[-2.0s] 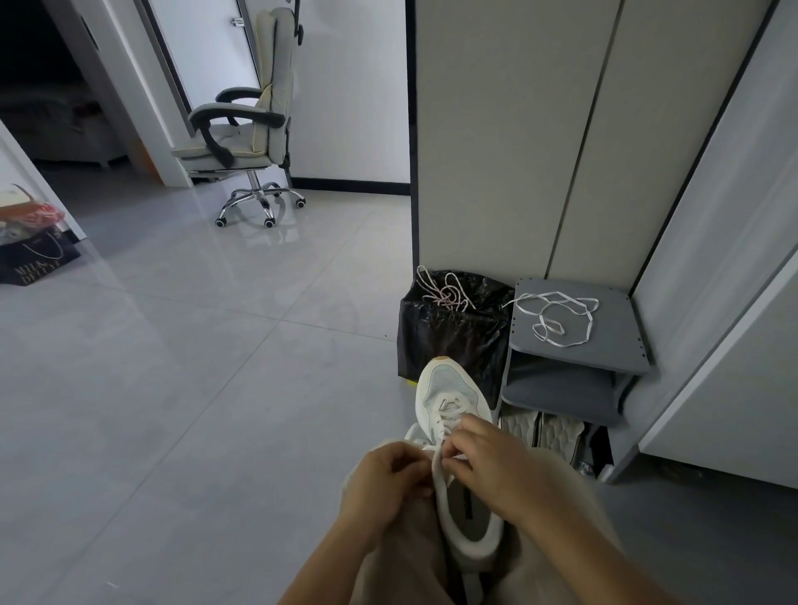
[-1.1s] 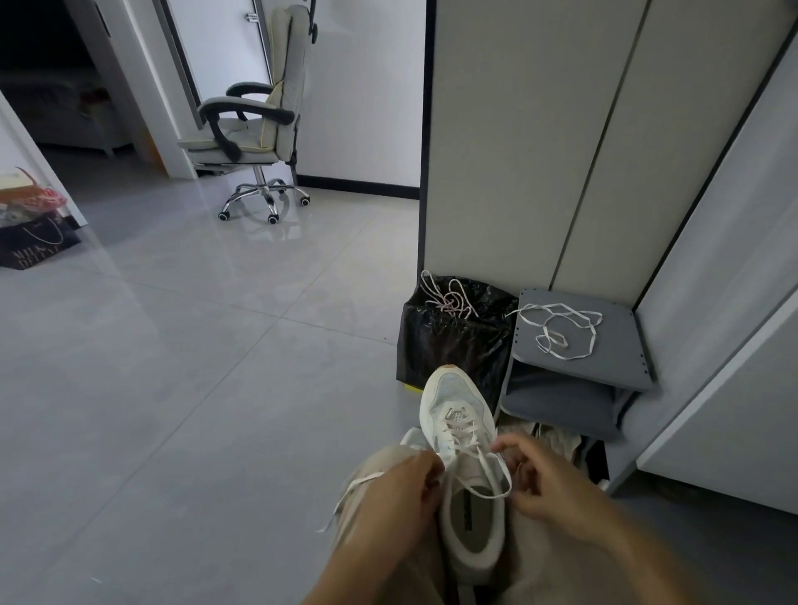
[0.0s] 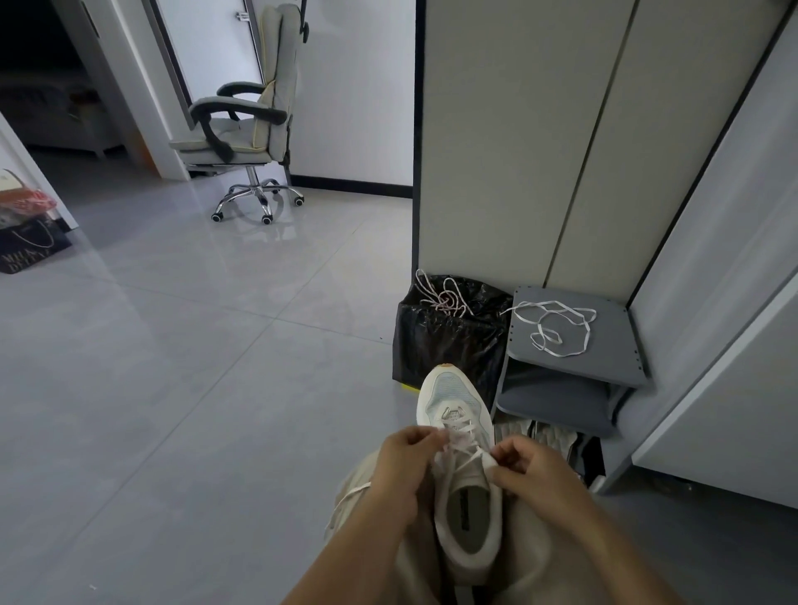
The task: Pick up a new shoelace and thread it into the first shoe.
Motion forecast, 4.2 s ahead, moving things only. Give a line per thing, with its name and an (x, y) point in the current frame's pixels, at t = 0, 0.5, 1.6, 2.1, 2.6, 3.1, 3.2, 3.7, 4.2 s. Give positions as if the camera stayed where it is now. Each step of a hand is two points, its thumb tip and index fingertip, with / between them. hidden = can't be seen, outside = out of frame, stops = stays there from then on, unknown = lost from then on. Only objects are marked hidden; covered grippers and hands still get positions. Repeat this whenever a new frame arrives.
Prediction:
white sneaker: (463, 469) (463, 474) (461, 469) (461, 469) (461, 469) (469, 458) (468, 458) (469, 451) (462, 469)
white shoelace: (461, 447) (478, 443) (438, 429) (452, 438) (464, 438) (466, 440) (465, 440) (459, 431) (465, 449)
left hand: (448, 428)/(451, 439) (481, 443)/(476, 424) (420, 396)/(429, 398) (446, 427)/(443, 374) (456, 446)/(459, 447) (473, 464)/(480, 463) (472, 465)/(480, 463) (479, 455)/(480, 456) (402, 447)/(409, 444)
right hand: (482, 472)/(485, 465) (467, 460)/(470, 420) (437, 416)/(441, 426) (446, 419)/(455, 444) (476, 448)/(484, 447) (494, 471)/(490, 471) (494, 471)/(489, 469) (495, 470)/(487, 464) (665, 457)/(652, 472)

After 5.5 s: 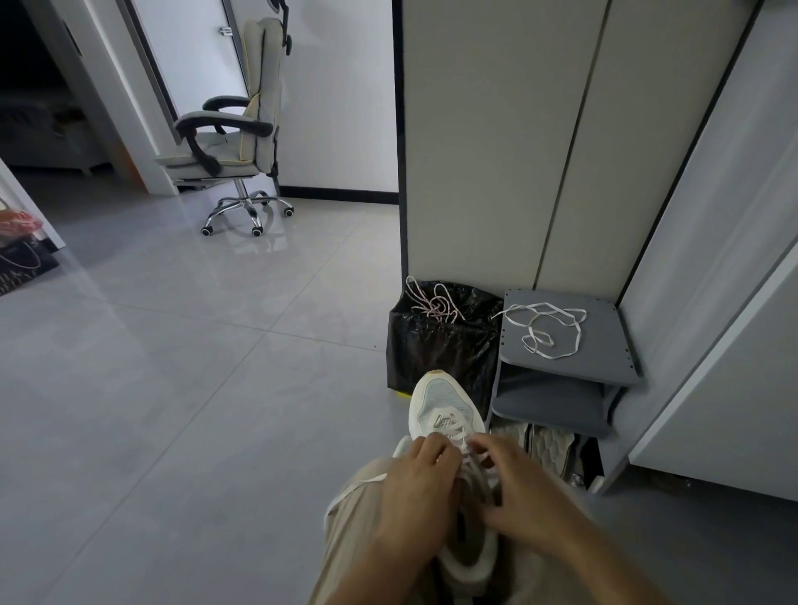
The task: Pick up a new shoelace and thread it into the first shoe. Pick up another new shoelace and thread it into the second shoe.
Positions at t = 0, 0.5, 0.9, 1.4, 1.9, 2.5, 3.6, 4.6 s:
white sneaker: (464, 472) (459, 474) (455, 476) (453, 474) (462, 470) (499, 356) (528, 352) (597, 326)
white shoelace: (454, 434) (454, 434) (454, 434) (454, 434) (454, 434) (508, 326) (532, 313) (605, 293)
left hand: (459, 483)/(457, 469) (460, 501)/(453, 467) (442, 495)/(439, 484) (457, 543)/(447, 504) (458, 487)/(456, 474) (502, 367)/(491, 347) (520, 362)/(517, 348) (536, 345)/(538, 325)
right hand: (460, 490)/(463, 432) (462, 487)/(462, 474) (464, 489)/(468, 468) (464, 505)/(470, 485) (472, 473)/(478, 446) (508, 366)/(509, 347) (542, 350)/(546, 341) (617, 319)/(620, 316)

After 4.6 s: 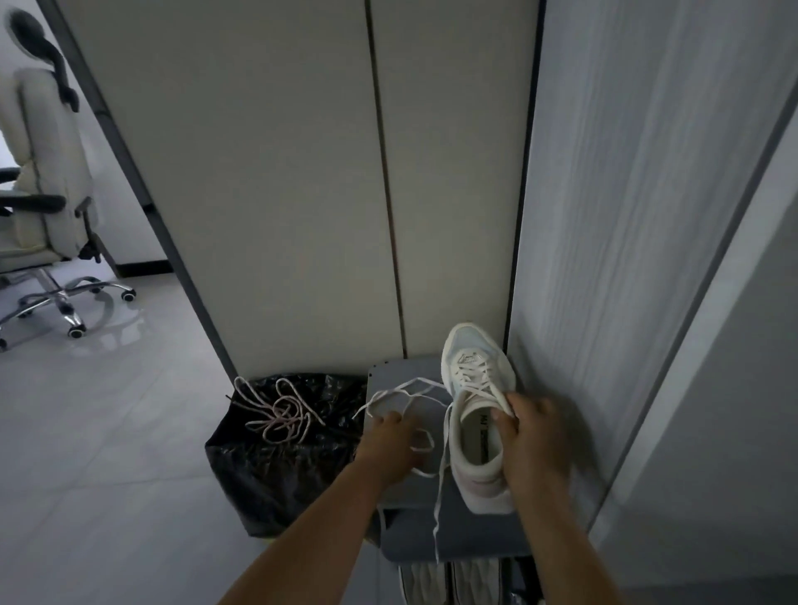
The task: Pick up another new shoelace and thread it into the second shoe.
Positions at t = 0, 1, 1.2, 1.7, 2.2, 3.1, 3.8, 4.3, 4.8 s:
white shoelace: (471, 377) outside stops
white shoelace: (409, 405) outside outside outside outside outside outside hidden outside
left hand: (416, 448)/(414, 413) outside outside outside outside outside outside unknown
right hand: (499, 404)/(504, 394) outside outside (367, 593)/(376, 578) outside (347, 582)/(345, 591) outside/(273, 571) outside outside

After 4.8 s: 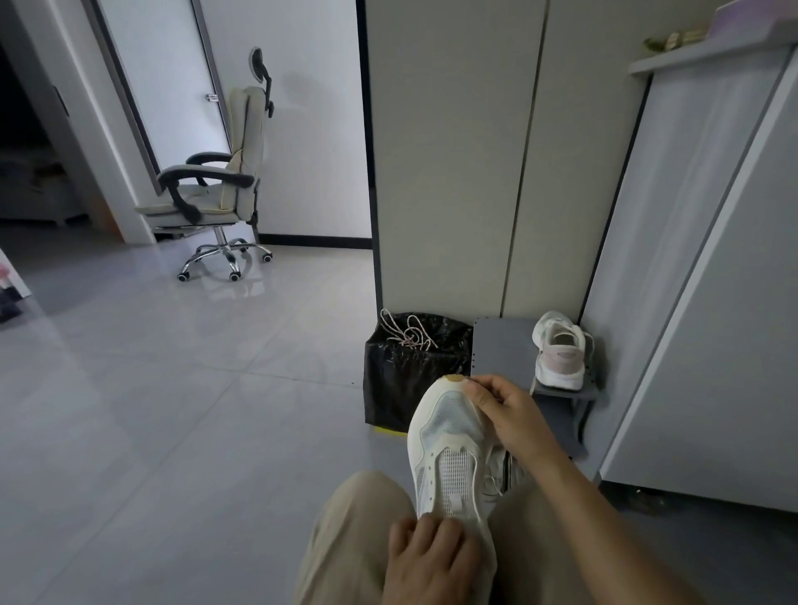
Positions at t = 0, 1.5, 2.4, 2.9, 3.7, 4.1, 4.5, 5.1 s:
white sneaker: (451, 486) (445, 496) (444, 499) (444, 500) (438, 497) stops
white shoelace: (494, 472) (463, 448) (456, 449) (452, 449) (396, 447) (433, 453) stops
left hand: (459, 522)/(462, 547) (435, 450)/(438, 441) (434, 447)/(437, 444) (436, 450)/(440, 443) (218, 465)/(230, 462) (319, 441)/(318, 439) (402, 429)/(398, 439) (429, 447)/(420, 436)
right hand: (463, 381)/(460, 382) (460, 447)/(457, 452) (458, 448)/(458, 452) (451, 447)/(453, 448) (449, 458)/(455, 452) (452, 445)/(449, 447) (453, 454)/(453, 457) (449, 445)/(446, 450)

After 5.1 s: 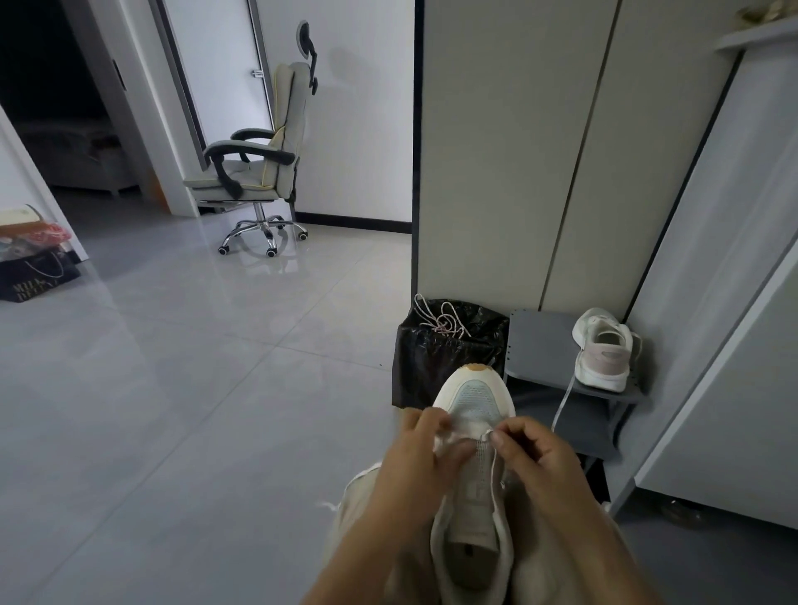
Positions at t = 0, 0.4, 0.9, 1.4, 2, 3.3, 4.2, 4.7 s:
white sneaker: (474, 489) (470, 487) (475, 485) (472, 483) (489, 464) (478, 458) stops
white shoelace: (474, 435) (465, 433) (494, 424) (485, 427) (480, 434) (515, 415) (492, 401) (510, 395)
left hand: (467, 435)/(459, 422) (399, 405)/(388, 401) (464, 435)/(461, 416) (399, 403)/(403, 405) (461, 436)/(466, 443) (478, 330)/(492, 333) (446, 304)/(458, 306) (445, 330)/(456, 330)
right hand: (489, 434)/(485, 439) (495, 450)/(497, 460) (507, 410)/(504, 434) (511, 411)/(511, 435) (551, 430)/(552, 442) (548, 356)/(546, 355) (518, 315)/(509, 304) (576, 306)/(569, 296)

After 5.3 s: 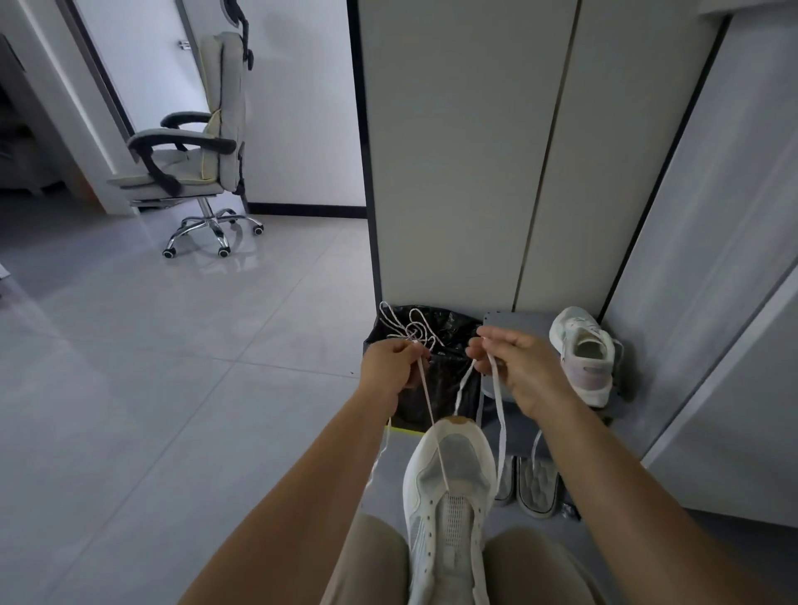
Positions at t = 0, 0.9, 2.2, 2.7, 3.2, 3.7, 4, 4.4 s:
white shoelace: (446, 480) (442, 475) (506, 473) (515, 394) (502, 446) (465, 431) (440, 446) (440, 514)
left hand: (417, 345)/(429, 355) (408, 330)/(421, 336) (433, 420)/(435, 411) (479, 404)/(483, 409) (389, 408)/(405, 414) (416, 409)/(422, 403) (363, 434)/(364, 436) (292, 439)/(304, 392)
right hand: (483, 344)/(474, 332) (480, 331)/(475, 317) (525, 417)/(509, 412) (553, 386)/(543, 377) (599, 453)/(593, 446) (506, 459)/(503, 469) (518, 457)/(506, 457) (453, 503)/(450, 502)

